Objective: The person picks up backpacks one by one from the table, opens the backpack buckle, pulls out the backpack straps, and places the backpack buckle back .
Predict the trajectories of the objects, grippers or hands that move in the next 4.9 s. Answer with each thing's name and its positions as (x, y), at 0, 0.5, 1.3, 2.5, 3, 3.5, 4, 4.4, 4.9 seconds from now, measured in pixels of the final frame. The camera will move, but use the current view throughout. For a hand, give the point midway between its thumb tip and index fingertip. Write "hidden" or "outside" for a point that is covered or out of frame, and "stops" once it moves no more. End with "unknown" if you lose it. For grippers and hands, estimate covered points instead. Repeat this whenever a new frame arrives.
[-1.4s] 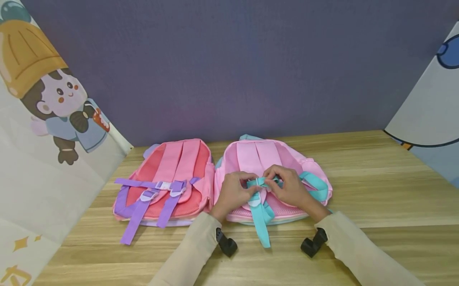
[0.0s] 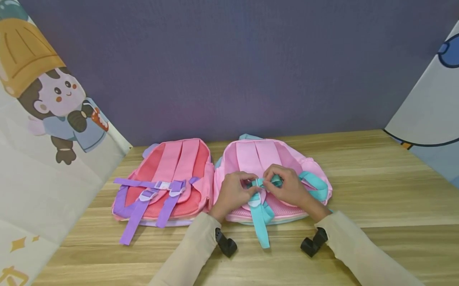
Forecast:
right hand: (267, 185) (263, 186) (268, 179) (292, 153) (303, 156) (284, 167) (264, 182) stops

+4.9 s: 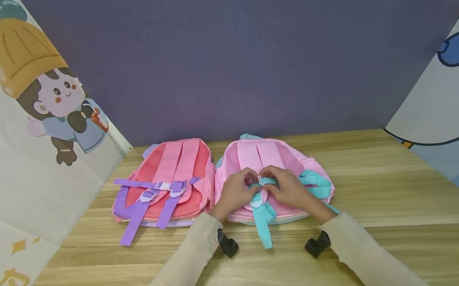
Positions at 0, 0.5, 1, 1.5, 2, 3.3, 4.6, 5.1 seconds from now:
left hand: (262, 184) (262, 186) (262, 186) (262, 187) (263, 187) (263, 186) (265, 185) (271, 187)
right hand: (265, 181) (267, 181) (267, 181) (269, 181) (272, 180) (273, 174) (282, 183) (278, 179)

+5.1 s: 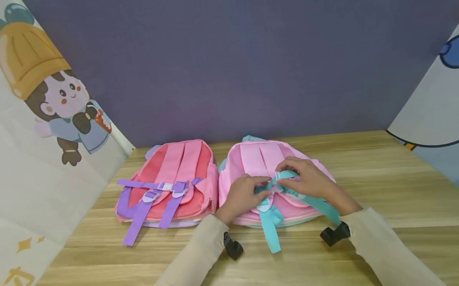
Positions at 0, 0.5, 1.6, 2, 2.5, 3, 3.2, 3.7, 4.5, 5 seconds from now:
left hand: (273, 188) (272, 190) (266, 190) stops
right hand: (280, 180) (281, 182) (282, 185) (284, 184) (286, 184) (293, 180) (295, 178) (297, 178) (305, 175) (311, 175)

